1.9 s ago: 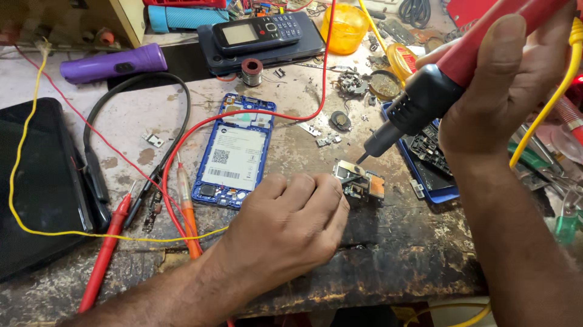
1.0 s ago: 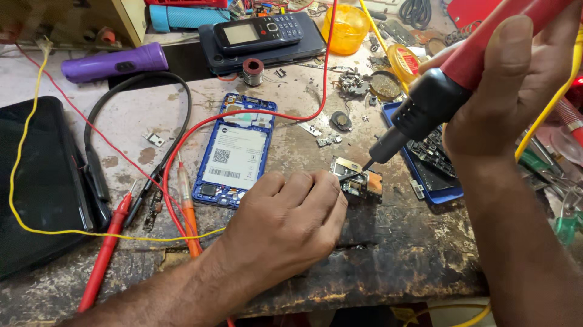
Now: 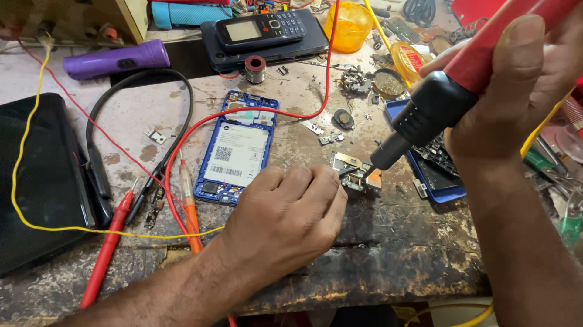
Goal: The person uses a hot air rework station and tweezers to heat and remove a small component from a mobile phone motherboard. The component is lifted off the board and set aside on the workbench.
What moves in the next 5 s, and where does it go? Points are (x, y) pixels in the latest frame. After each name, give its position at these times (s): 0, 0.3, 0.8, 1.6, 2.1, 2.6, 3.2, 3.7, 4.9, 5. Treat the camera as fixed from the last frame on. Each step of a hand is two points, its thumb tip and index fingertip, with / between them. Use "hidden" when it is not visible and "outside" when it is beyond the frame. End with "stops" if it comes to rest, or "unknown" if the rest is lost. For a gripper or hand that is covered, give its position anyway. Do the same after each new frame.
red and black hot air gun: (458, 84) (456, 84) (460, 83) (458, 76) (454, 76) (450, 74) (448, 73) (445, 77) (462, 74) (462, 76)
right hand: (521, 45)/(509, 17) (521, 55)/(511, 22) (524, 45)/(513, 15) (521, 39)/(523, 2) (514, 42)/outside (508, 48)/outside (507, 51)/outside (508, 57)/(534, 7) (532, 49)/(514, 20) (532, 52)/(489, 58)

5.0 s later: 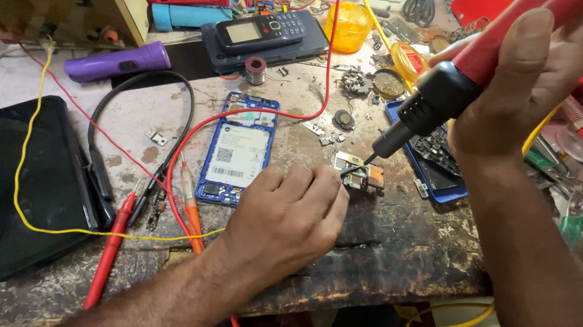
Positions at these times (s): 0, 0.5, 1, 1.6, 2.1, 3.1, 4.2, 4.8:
right hand: (529, 52)/(486, 58) (533, 55)/(466, 86) (518, 53)/(497, 42) (534, 60)/(463, 89) (539, 59)/(466, 88) (531, 40)/(526, 12) (526, 41)/(530, 3) (526, 41)/(529, 3)

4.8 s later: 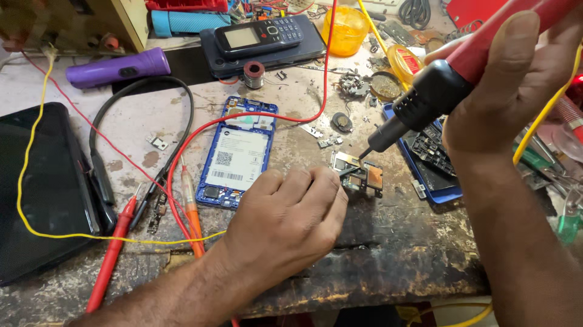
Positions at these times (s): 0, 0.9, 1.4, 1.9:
right hand: (516, 45)/(518, 7) (505, 44)/outside (504, 49)/outside (515, 42)/(523, 3)

